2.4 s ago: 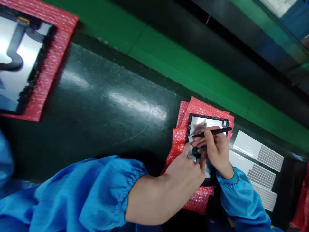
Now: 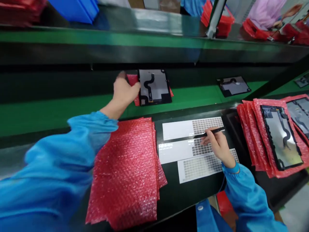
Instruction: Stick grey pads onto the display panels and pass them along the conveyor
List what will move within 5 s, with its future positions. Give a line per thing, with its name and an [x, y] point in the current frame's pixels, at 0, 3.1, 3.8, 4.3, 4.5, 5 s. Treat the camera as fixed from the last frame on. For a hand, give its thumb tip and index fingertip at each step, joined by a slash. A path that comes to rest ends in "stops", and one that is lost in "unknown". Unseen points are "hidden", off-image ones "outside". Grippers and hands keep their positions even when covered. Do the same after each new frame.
black tweezers: [209, 133] [212, 133] [214, 133] [189, 134] [167, 135] [158, 134]
display panel with flex cable: [154, 86] [103, 89] stops
display panel with flex cable: [234, 86] [206, 92] [134, 142] [130, 159] [124, 159] [125, 158]
red bubble wrap bag: [135, 87] [0, 104] stops
left hand: [144, 83]/[140, 78] [196, 81]/[192, 81] [104, 180]/[105, 150] [98, 196]/[98, 177] [125, 184]/[135, 170] [150, 167]/[150, 151]
right hand: [207, 131]/[205, 132] [215, 128]/[207, 130] [217, 129]/[215, 129] [185, 133]/[185, 134] [161, 134]/[165, 136] [152, 134]/[156, 137]

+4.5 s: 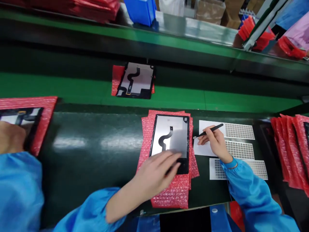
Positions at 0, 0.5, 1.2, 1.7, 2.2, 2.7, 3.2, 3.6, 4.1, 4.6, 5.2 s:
black tweezers: [210, 131] [200, 128] [200, 128] [228, 128] [228, 173] [227, 173] [229, 169] [210, 140] [168, 123] stops
left hand: [175, 163]/[181, 154] [187, 156]/[187, 142] [187, 155]/[188, 139] [186, 152]/[186, 136] [213, 217]/[214, 183] [214, 218]/[212, 181] [212, 220]/[214, 182] [174, 163]/[180, 146] [174, 167]/[180, 152] [171, 163]/[176, 148] [173, 169]/[172, 152]
right hand: [207, 128]/[205, 131] [196, 127]/[194, 131] [194, 127]/[194, 131] [223, 126]/[219, 130] [223, 171]/[219, 173] [221, 172]/[218, 174] [226, 166]/[224, 170] [205, 137]/[204, 142] [160, 122]/[163, 127] stops

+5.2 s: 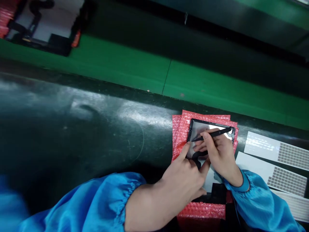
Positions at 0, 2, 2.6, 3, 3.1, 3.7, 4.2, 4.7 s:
black tweezers: [212, 134] [282, 166] [296, 179] [288, 177] [287, 177] [296, 179] [292, 165] [290, 162]
display panel with flex cable: [209, 161] hidden outside stops
display panel with flex cable: hidden [304, 107] [304, 107] [304, 107] [304, 107] [304, 107] [281, 104] [290, 103]
red bubble wrap bag: [205, 164] hidden outside stops
right hand: [203, 133]/[200, 136] [292, 167]/[270, 160] [298, 179]/[279, 171] [290, 175]/[274, 171] [289, 175]/[274, 171] [301, 178]/[282, 173] outside/[278, 157] outside/[279, 155]

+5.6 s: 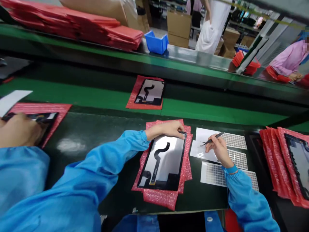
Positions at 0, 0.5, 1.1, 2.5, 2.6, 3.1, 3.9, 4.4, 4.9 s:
black tweezers: [213, 139] [195, 142] [194, 143] [226, 160] [226, 167] [219, 163] [220, 156] [168, 135] [166, 136]
display panel with flex cable: [163, 161] [166, 154] stops
left hand: [186, 136]/[182, 132] [182, 170]/[182, 163] [181, 169]/[180, 159] [185, 170]/[183, 153] [193, 183]/[194, 165] [203, 207]/[205, 178] [203, 214]/[202, 185] [165, 190]/[170, 158] [163, 189]/[167, 165]
right hand: [212, 135]/[209, 139] [192, 140]/[191, 145] [189, 141]/[190, 146] [222, 157]/[219, 160] [220, 165]/[219, 166] [213, 161]/[213, 163] [216, 152]/[216, 156] [161, 134]/[162, 138] [160, 134]/[161, 138]

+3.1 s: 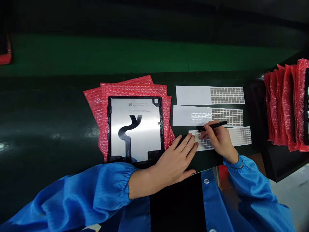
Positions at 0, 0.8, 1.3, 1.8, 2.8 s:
black tweezers: [211, 126] [213, 119] [124, 104] [124, 105] [148, 99]
display panel with flex cable: [135, 130] [135, 130] [135, 130] [135, 130] [127, 135]
red bubble wrap bag: [134, 126] [134, 126] [134, 126] [134, 126] [125, 138]
left hand: [196, 170]/[197, 144] [195, 184]/[192, 154] [149, 168]/[148, 132] [147, 166]/[146, 141] [105, 129]/[108, 135]
right hand: [205, 126]/[204, 127] [208, 115]/[207, 120] [107, 103]/[120, 110] [110, 105]/[120, 109] [137, 94]/[144, 101]

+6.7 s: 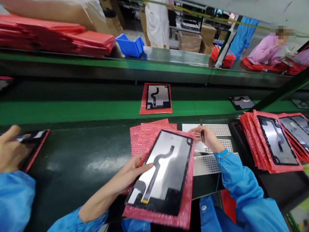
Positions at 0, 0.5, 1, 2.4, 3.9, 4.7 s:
black tweezers: [202, 136] [217, 142] [219, 142] [204, 130] [230, 143] [228, 150]
display panel with flex cable: [162, 171] [180, 145] stops
red bubble wrap bag: [160, 177] [181, 146] stops
left hand: [155, 166]/[155, 159] [149, 148]/[142, 143] [203, 170]/[202, 151] [201, 155]/[198, 147] [214, 162]/[213, 150] [219, 178]/[217, 159]
right hand: [198, 125]/[201, 134] [215, 139]/[214, 142] [217, 140]/[216, 142] [202, 127]/[202, 131] [225, 143]/[224, 143] [224, 150]/[222, 151]

